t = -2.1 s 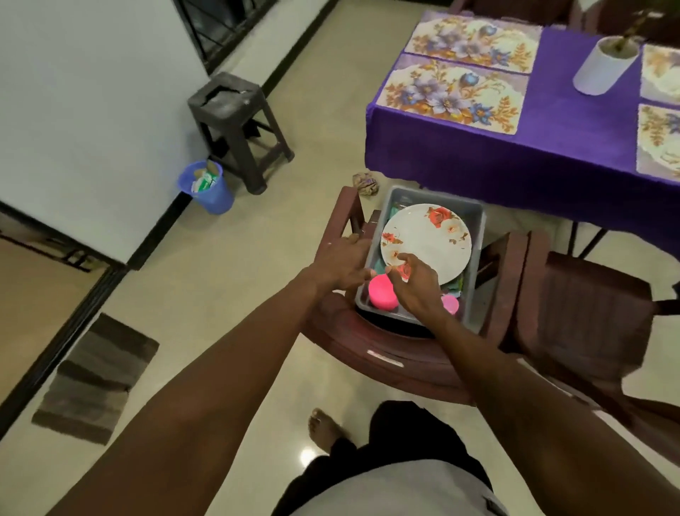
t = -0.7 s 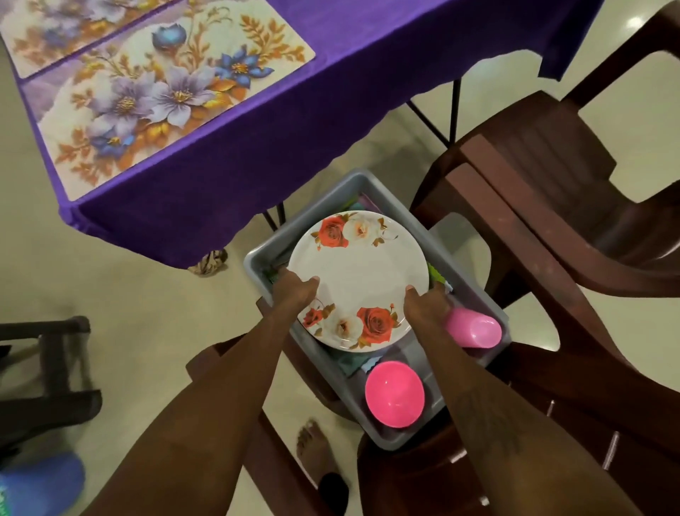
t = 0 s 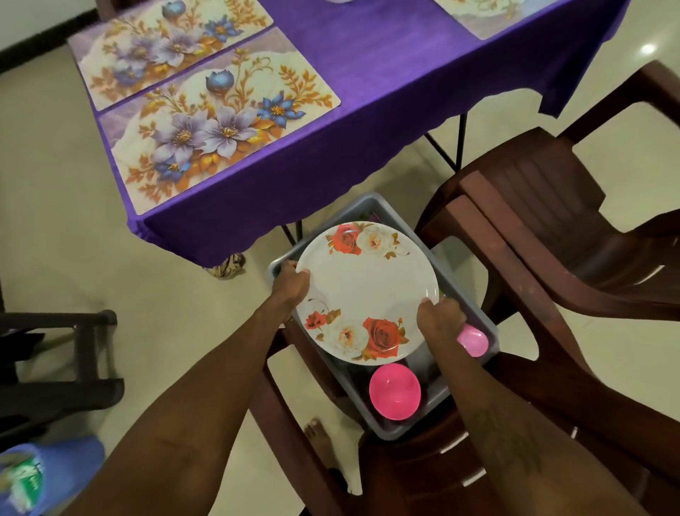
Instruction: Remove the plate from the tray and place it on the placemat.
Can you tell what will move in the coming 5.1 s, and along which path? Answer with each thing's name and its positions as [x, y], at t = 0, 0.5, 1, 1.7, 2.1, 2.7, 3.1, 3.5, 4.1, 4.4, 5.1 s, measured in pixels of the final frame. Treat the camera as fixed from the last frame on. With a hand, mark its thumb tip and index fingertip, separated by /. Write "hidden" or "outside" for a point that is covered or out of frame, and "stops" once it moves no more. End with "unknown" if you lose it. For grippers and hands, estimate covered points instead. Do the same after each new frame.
white plate with rose pattern: [367, 293] [311, 289] [171, 294] [168, 145] [223, 125] [228, 128] [227, 128] [207, 122] stops
white plate with rose pattern: hidden hidden hidden [102, 188] [94, 156] [73, 114] [94, 98] [118, 101] [114, 59] [137, 57] [165, 37]
left hand: [304, 271]/[298, 265] [214, 269]/[209, 272] outside/[55, 277] outside outside outside outside/[8, 51] [11, 28]/[32, 55] outside/[38, 1] outside outside
right hand: [427, 302]/[433, 309] [391, 282]/[398, 285] [237, 283]/[252, 284] [214, 115]/[234, 124] [245, 134]/[260, 147] [214, 151]/[235, 164] [201, 149]/[221, 164] [145, 53]/[155, 84] [119, 37]/[133, 55] [119, 32]/[142, 52] [120, 36]/[144, 53]

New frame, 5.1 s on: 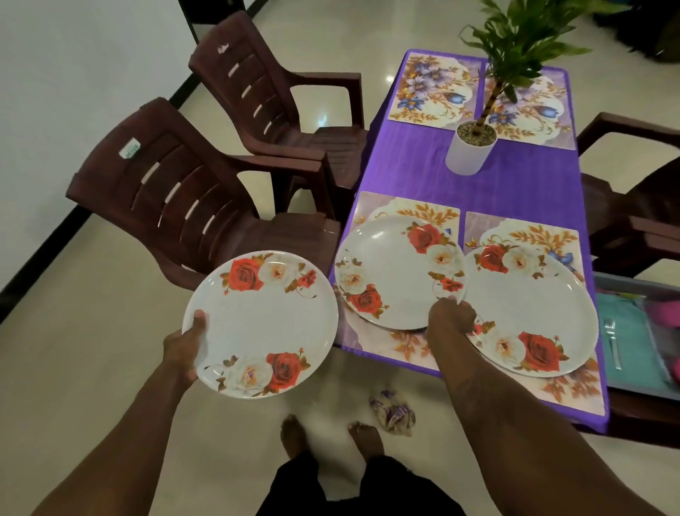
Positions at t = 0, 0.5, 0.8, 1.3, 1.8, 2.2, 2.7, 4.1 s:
white plate with rose pattern: [401, 272] [397, 271] [395, 269] [404, 266] [394, 258] stops
white plate with rose pattern: [260, 325] [315, 288] [327, 282] [323, 279] [320, 273] [258, 241] [201, 197] [234, 107]
left hand: [208, 307]/[209, 324] [262, 257]/[265, 275] [273, 251]/[277, 265] [269, 247]/[273, 260] [262, 238]/[266, 254] [186, 196]/[195, 216] [118, 143]/[143, 159] [216, 54]/[228, 67]
right hand: [434, 298]/[454, 295] [432, 305]/[442, 315] [417, 305]/[420, 312] [430, 296]/[440, 309] [390, 246]/[383, 265] [298, 227]/[308, 235] [231, 184]/[237, 189] [224, 94]/[219, 96]

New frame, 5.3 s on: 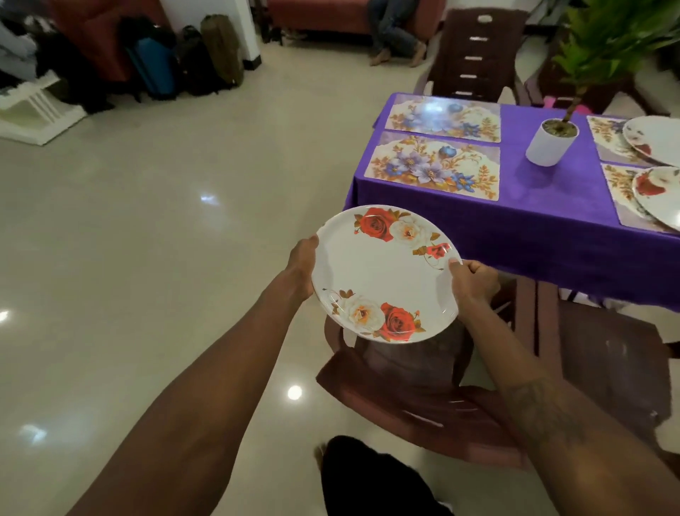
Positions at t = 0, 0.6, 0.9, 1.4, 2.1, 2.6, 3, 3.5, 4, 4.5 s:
white plate with rose pattern: [387, 273] [375, 207] [398, 192] [420, 174] [426, 170] stops
white plate with rose pattern: hidden [320, 201] [328, 170] [336, 121] [402, 116] [420, 101] [436, 109] stops
left hand: [318, 241]/[332, 246] [298, 165]/[302, 175] [296, 136]/[299, 149] [313, 99]/[315, 105] [389, 84]/[388, 99] [418, 77]/[415, 86] [431, 91]/[432, 95] [432, 92]/[430, 92] [426, 66]/[438, 70] [437, 26]/[449, 26]
right hand: [453, 262]/[452, 266] [423, 203]/[421, 207] [430, 195]/[430, 201] [419, 181]/[428, 191] [439, 135]/[435, 141] [423, 116]/[427, 123] [421, 117]/[431, 122] [421, 113]/[430, 123] [429, 78]/[436, 84] [437, 36]/[447, 44]

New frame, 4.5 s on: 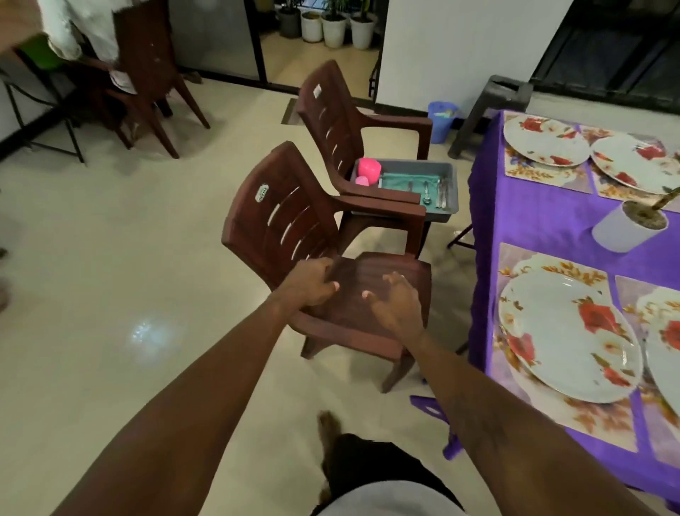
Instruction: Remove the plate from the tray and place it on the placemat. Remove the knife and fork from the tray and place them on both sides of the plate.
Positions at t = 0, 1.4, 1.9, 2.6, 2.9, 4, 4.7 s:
bunch of silver table knives: [442, 193] [442, 193] [442, 193] [442, 193] [442, 193] [439, 194] [440, 178]
left hand: [333, 280]/[326, 258] [272, 111]/[282, 107] [311, 81]/[320, 86] [386, 127]/[389, 130] [412, 149]/[411, 151] [434, 194]/[442, 195] [437, 176]/[437, 180]
right hand: [364, 289]/[383, 276] [299, 125]/[311, 135] [339, 118]/[347, 125] [383, 151]/[384, 158] [406, 167]/[406, 171] [424, 193]/[425, 194] [429, 183]/[427, 182]

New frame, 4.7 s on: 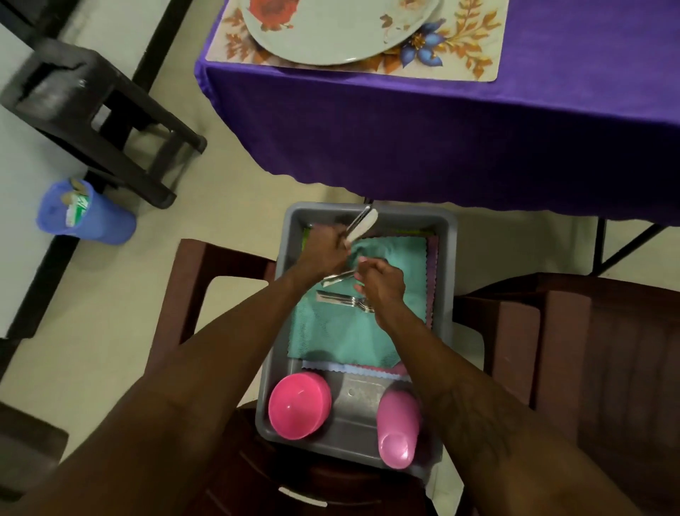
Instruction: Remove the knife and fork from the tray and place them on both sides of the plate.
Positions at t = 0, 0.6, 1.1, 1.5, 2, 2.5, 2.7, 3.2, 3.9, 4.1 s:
bunch of silver table knives: [345, 236] [299, 314] [14, 385] outside outside [113, 228] [201, 227] [334, 237] [348, 248] [346, 248]
left hand: [343, 241]/[346, 242] [307, 307]/[324, 302] [28, 344]/[32, 386] outside outside/[19, 232] [120, 218]/[127, 247] [203, 230]/[202, 248] [327, 238]/[315, 246] [337, 246]/[338, 251] [340, 252]/[340, 251]
right hand: [358, 261]/[357, 264] [307, 282]/[300, 291] outside/[8, 358] outside outside [150, 207]/[139, 218] [223, 237]/[212, 227] [334, 270]/[331, 264] [341, 289]/[346, 305] [342, 292]/[345, 305]

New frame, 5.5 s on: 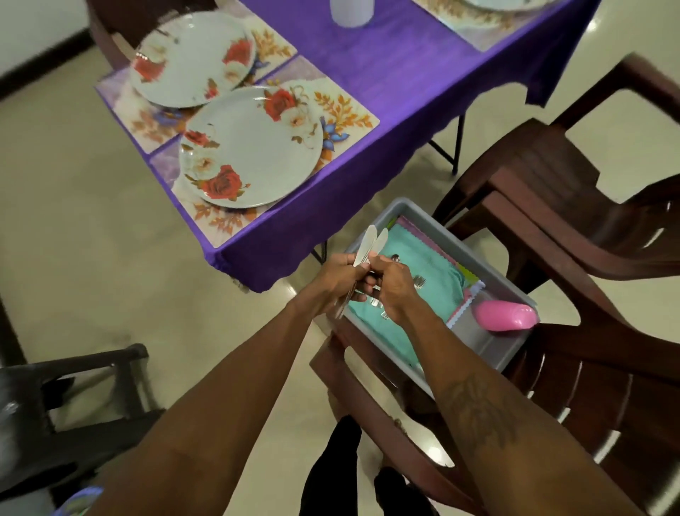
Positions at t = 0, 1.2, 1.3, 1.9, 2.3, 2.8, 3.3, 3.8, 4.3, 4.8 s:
bunch of silver table knives: [358, 268] [175, 234] [177, 233] [171, 229] [159, 211] [128, 182] [94, 160] [78, 127] [82, 121] [79, 120]
silver table knife: hidden hidden hidden hidden hidden [129, 170] [124, 133] [156, 115] [152, 117] [141, 112]
left hand: [365, 264]/[370, 275] [181, 226]/[189, 231] [181, 225]/[190, 230] [176, 222]/[185, 226] [162, 202]/[173, 203] [130, 172]/[147, 170] [97, 152]/[105, 151] [84, 121]/[86, 121] [90, 116]/[91, 118] [91, 117]/[88, 117]
right hand: [368, 258]/[356, 265] [202, 206]/[204, 205] [198, 198]/[201, 202] [190, 202]/[202, 207] [181, 164]/[184, 171] [135, 161]/[130, 167] [126, 118]/[127, 115] [149, 117]/[181, 124] [162, 128]/[163, 132] [144, 121]/[154, 129]

